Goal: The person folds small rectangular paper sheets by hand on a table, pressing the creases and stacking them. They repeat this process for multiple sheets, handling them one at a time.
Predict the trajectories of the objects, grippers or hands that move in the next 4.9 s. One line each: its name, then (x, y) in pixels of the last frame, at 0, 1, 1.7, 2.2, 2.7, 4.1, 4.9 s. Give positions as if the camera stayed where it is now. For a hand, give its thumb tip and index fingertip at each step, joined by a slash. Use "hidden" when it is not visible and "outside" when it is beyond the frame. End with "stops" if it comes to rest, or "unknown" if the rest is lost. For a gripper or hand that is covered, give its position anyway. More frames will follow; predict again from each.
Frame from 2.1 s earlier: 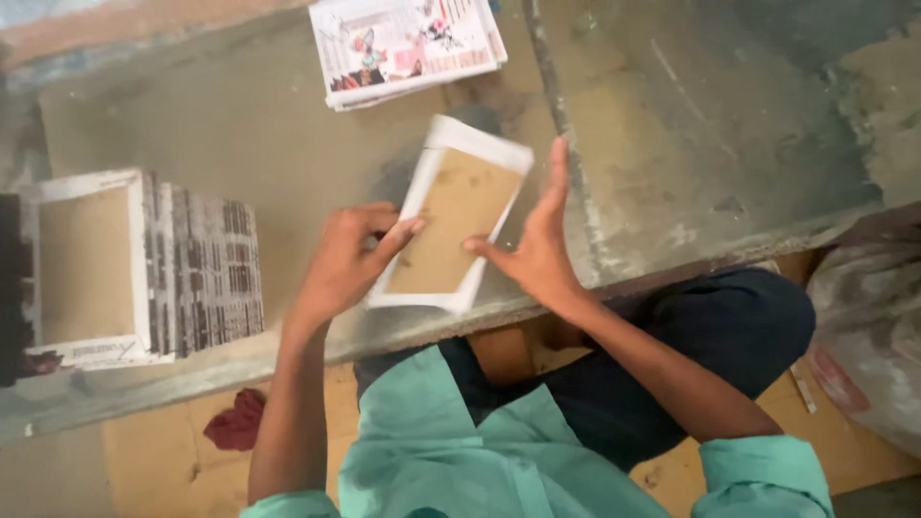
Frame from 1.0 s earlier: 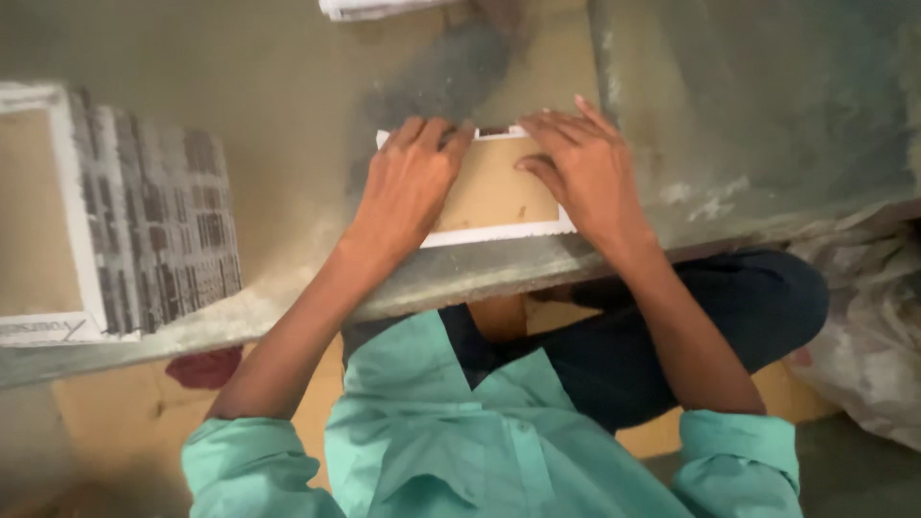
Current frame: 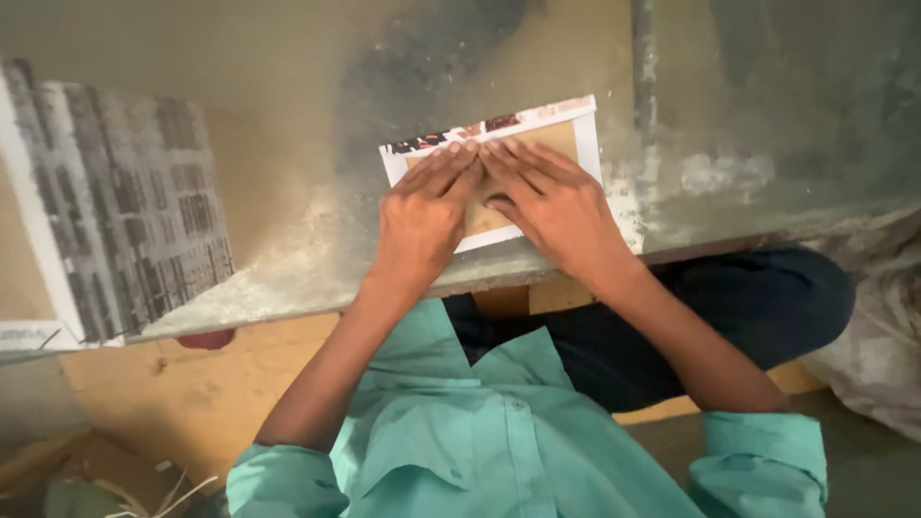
paper-wrapped cardboard panel: (497, 176) (480, 181) (474, 184) (488, 228) (498, 222) (491, 200) (475, 231)
left hand: (453, 194)/(472, 160) (407, 216)/(344, 154) (443, 188)/(438, 155) (441, 139)/(466, 146) (455, 143)/(469, 158) outside (557, 40)/(560, 3)
right hand: (487, 202)/(480, 144) (484, 217)/(554, 109) (540, 177)/(554, 92) (552, 136)/(532, 151) (547, 146)/(545, 137) (493, 190)/(506, 133) (466, 217)/(578, 109)

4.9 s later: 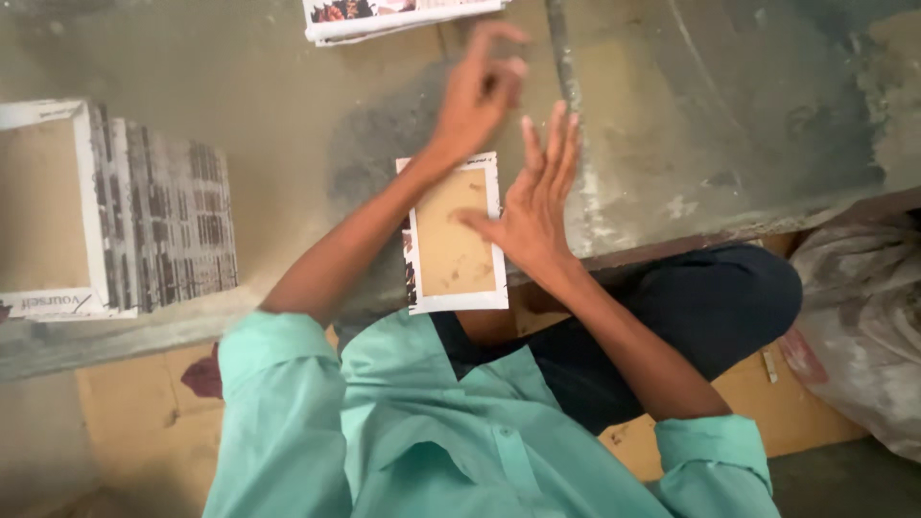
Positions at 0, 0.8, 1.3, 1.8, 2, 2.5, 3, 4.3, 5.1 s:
paper-wrapped cardboard panel: (453, 233) (494, 191) (479, 204) (478, 208) (481, 212) (467, 221) (473, 230) (460, 221) (455, 221)
left hand: (512, 68)/(512, 40) (451, 163)/(465, 142) (419, 130)/(445, 158) (426, 137)/(442, 145) (441, 149)/(448, 145) (419, 160)/(433, 149) (455, 208)/(466, 162) unknown
right hand: (448, 224)/(530, 119) (534, 153)/(533, 124) (552, 131)/(525, 150) (535, 138)/(522, 142) (526, 147)/(522, 141) (509, 168)/(506, 136) (494, 213)/(507, 141) (468, 220)/(554, 116) (457, 263)/(515, 137)

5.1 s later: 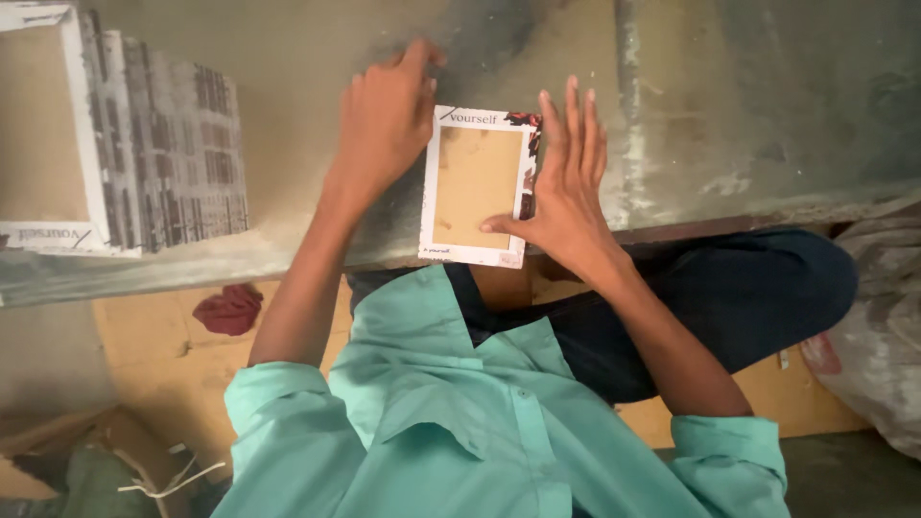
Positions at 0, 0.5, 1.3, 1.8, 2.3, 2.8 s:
paper-wrapped cardboard panel: (478, 187) (483, 192) (495, 199) (504, 208) stops
left hand: (425, 82)/(431, 58) (454, 125)/(440, 81) (444, 150)/(439, 127) (446, 157)/(464, 177) (451, 157)/(467, 152) (456, 174)/(474, 165)
right hand: (476, 232)/(553, 99) (480, 234)/(558, 105) (518, 186)/(521, 140) (532, 181)/(527, 150) (527, 177)/(539, 128) (525, 189)/(529, 144)

